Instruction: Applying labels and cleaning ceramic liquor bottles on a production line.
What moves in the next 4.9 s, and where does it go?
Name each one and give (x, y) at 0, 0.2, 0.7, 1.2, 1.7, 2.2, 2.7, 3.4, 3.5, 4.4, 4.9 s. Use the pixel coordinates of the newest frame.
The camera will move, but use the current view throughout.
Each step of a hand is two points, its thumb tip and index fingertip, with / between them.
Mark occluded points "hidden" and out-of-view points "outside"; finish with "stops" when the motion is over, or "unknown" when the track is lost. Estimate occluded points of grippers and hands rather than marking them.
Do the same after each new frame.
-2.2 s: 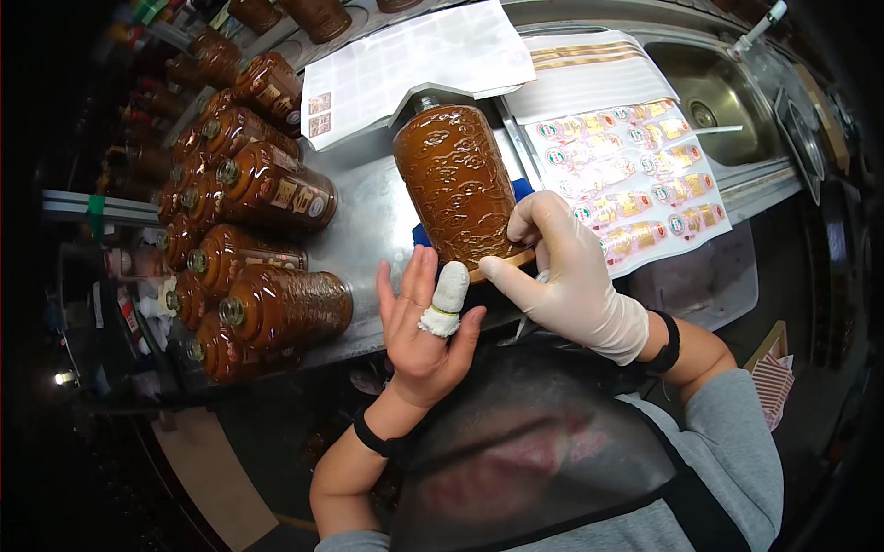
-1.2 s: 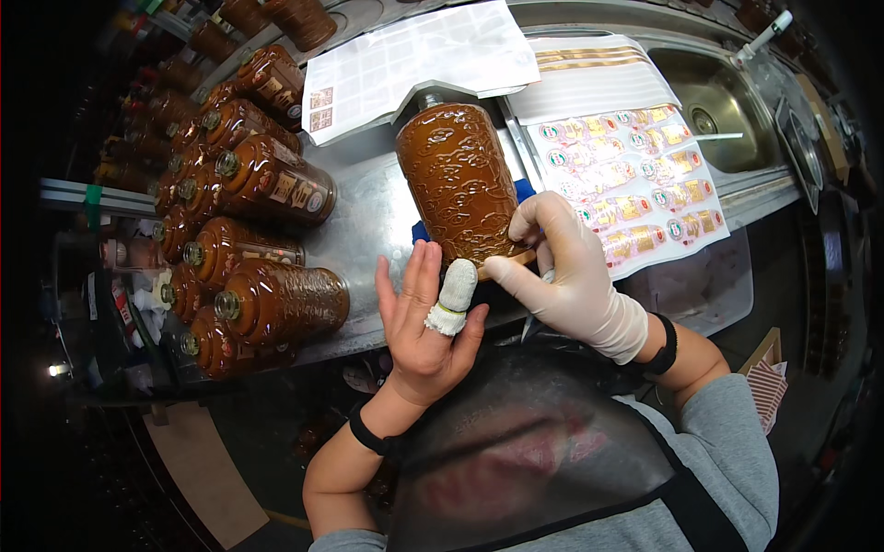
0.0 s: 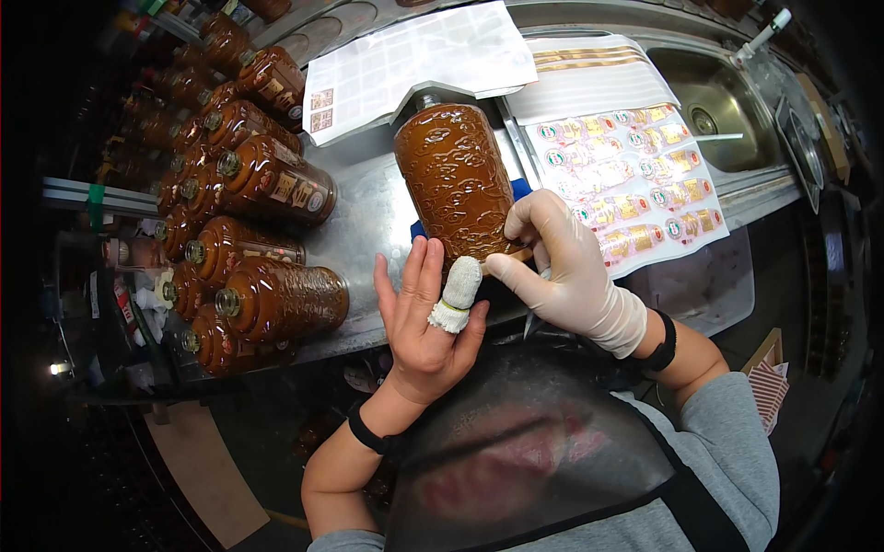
blue-grey rubber squeegee: (529, 323) (533, 318) (548, 286) (560, 257) (570, 231) (556, 260) (546, 258) (524, 271) (529, 271) (558, 268) (558, 269)
gold decal strip: (511, 258) (495, 264) (497, 264) (500, 260) (502, 255) (495, 257) (482, 261) stops
right hand: (499, 257)/(515, 227) (503, 257)/(517, 228) (513, 256)/(522, 231) (545, 223)/(542, 221) (578, 211)/(561, 199) (540, 241)/(543, 213) (539, 246)/(548, 226) (544, 247)/(550, 229) (527, 255)/(532, 235) (558, 242)/(563, 232) (554, 247)/(557, 234)

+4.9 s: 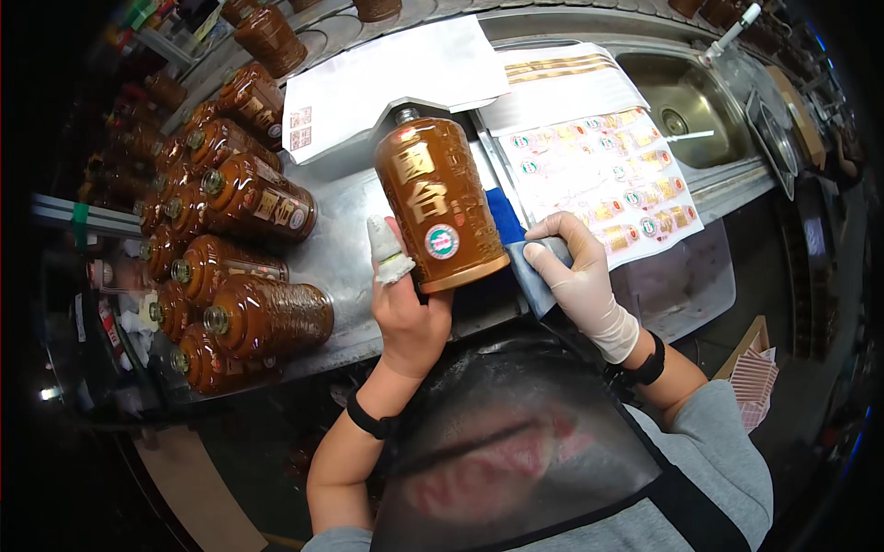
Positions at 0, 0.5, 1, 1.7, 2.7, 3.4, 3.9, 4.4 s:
brown ceramic liquor bottle: (439, 201) (430, 183) (439, 202) stops
blue-grey rubber squeegee: (536, 273) (512, 283) (534, 271) (531, 270) (540, 273) (544, 267) (521, 281) (515, 284)
left hand: (443, 271)/(396, 225) (474, 265)/(445, 210) (446, 272)/(407, 223) (441, 270)/(397, 224) (441, 272)/(406, 235) (473, 274)/(429, 214) (432, 276)/(404, 233) (449, 273)/(404, 227)
right hand: (531, 253)/(534, 240) (513, 254)/(515, 238) (531, 246)/(533, 236) (528, 244)/(530, 235) (532, 243)/(532, 231) (531, 243)/(532, 232) (526, 257)/(528, 243) (519, 261)/(518, 247)

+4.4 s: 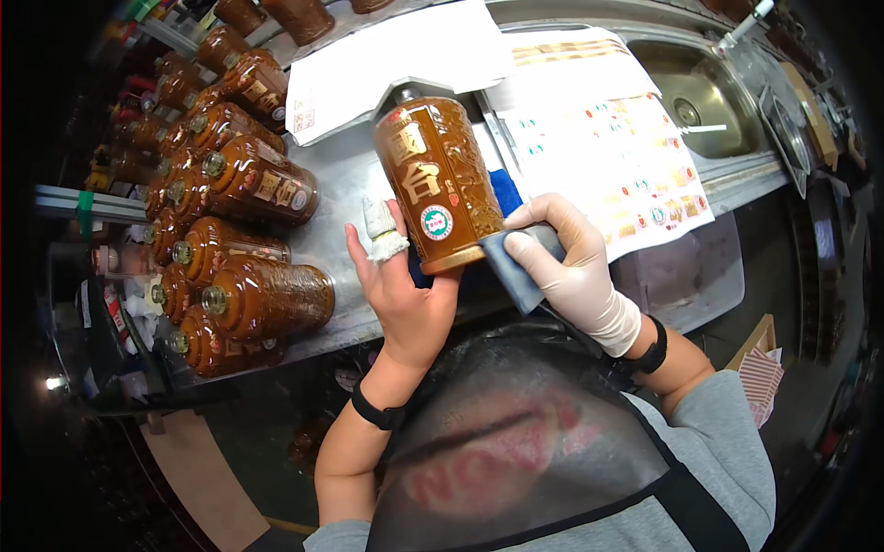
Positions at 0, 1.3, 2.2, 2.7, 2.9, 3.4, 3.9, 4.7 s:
brown ceramic liquor bottle: (439, 181) (441, 182) (440, 178) (454, 173) (496, 199) (288, 485) (368, 503) (448, 496)
blue-grey rubber squeegee: (518, 266) (542, 247) (590, 217) hidden hidden hidden hidden hidden
gold decal strip: (453, 259) (468, 254) (467, 250) (480, 228) (547, 271) hidden hidden hidden
left hand: (451, 254)/(405, 206) (447, 258)/(401, 212) (388, 94)/(378, 132) (419, 67)/(396, 92) (424, 104)/(415, 124) (274, 474)/(244, 472) (366, 504)/(365, 514) (448, 500)/(452, 501)
right hand: (523, 243)/(522, 228) (539, 226)/(541, 216) (573, 186)/(567, 178) (493, 233)/(497, 161) (538, 258)/(538, 180) (446, 271)/(364, 236) (276, 52)/(290, 57) (277, 115)/(292, 107)

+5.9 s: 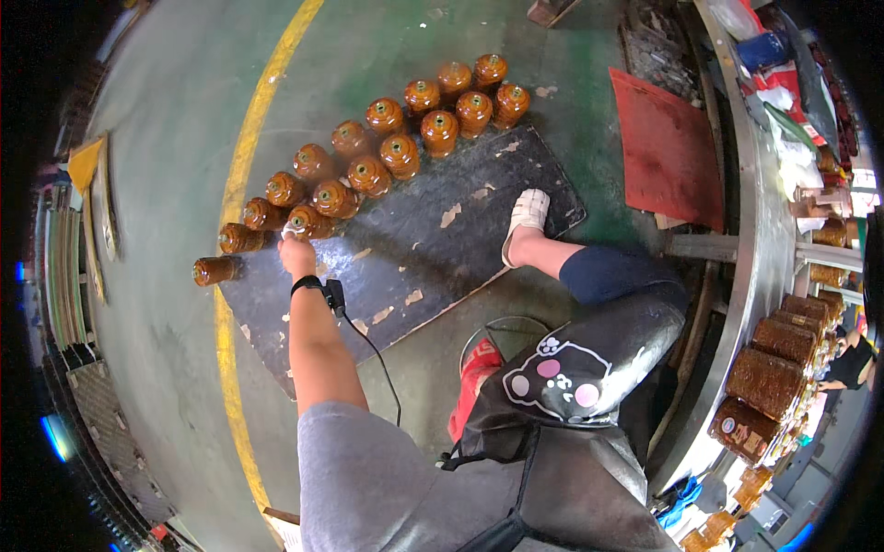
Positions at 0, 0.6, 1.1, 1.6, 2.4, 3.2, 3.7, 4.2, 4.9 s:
brown ceramic liquor bottle: (823, 332) (823, 332) (823, 332) (823, 332) (818, 337) (849, 361) hidden outside (689, 533)
left hand: (302, 235)/(292, 232) (297, 225)/(287, 224) (316, 198)/(311, 193) (528, 160)/(518, 137) (813, 302)/(816, 288) (854, 304)/(860, 293) unknown
right hand: (528, 225)/(532, 196) (523, 225)/(527, 197) outside outside (656, 551)/(652, 549) outside/(647, 550) (694, 529)/(713, 544) (646, 544)/(670, 550) (648, 534)/(665, 532)

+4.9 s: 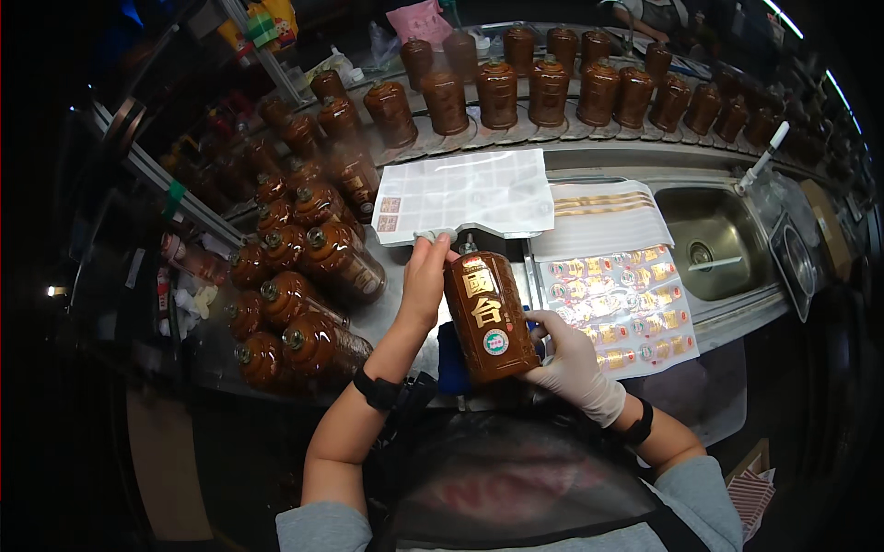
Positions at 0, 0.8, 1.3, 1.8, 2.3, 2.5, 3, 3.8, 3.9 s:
blue-grey rubber squeegee: hidden (638, 286) (597, 241) (603, 245) (623, 251) (624, 255) (618, 287) (619, 278) (619, 276)
gold decal strip: (602, 210) (602, 210) (573, 213) (570, 218) (576, 231) (575, 232) (570, 238) (573, 227) (572, 226)
left hand: (442, 236)/(450, 245) (476, 359)/(438, 291) (476, 376)/(438, 301) (477, 375)/(441, 303) (475, 372)/(440, 300) (474, 370)/(440, 299) (467, 362)/(427, 285) (464, 362)/(430, 293) (462, 363)/(429, 293)
right hand: (515, 372)/(528, 315) (624, 249)/(626, 251) (584, 216)/(583, 212) (589, 221)/(591, 220) (603, 223)/(602, 223) (600, 226)/(601, 226) (587, 262)/(585, 254) (596, 276)/(563, 237) (596, 276)/(561, 237)

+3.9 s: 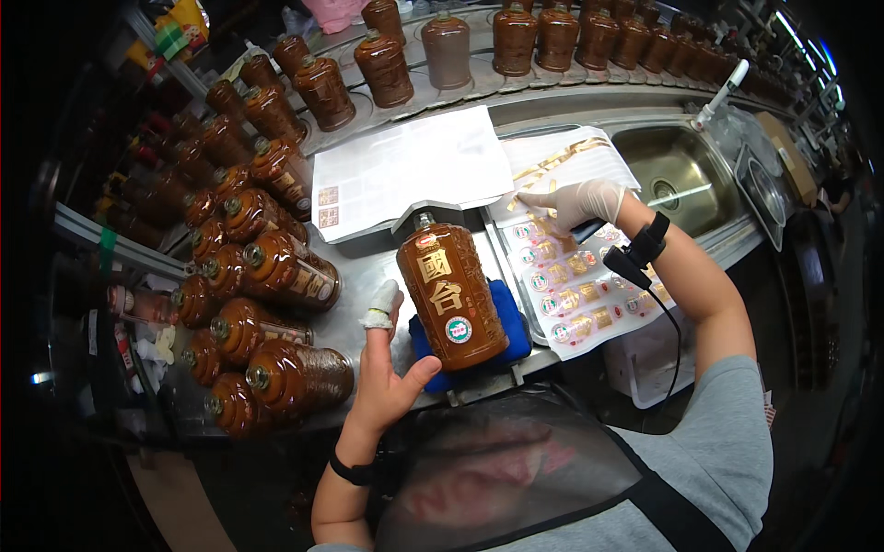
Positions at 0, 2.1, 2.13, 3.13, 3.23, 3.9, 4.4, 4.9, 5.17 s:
gold decal strip: (530, 184) (474, 357) stops
left hand: (438, 361)/(386, 288) (440, 365)/(424, 320) (440, 365)/(423, 320) (444, 371)/(400, 302) (467, 374)/(422, 301) (461, 359)/(419, 292) (464, 359)/(423, 295) unknown
right hand: (563, 232)/(519, 195) (521, 343)/(523, 343) (521, 342)/(523, 342) (519, 335)/(525, 335) (518, 335)/(525, 336) (498, 347)/(518, 334) stops

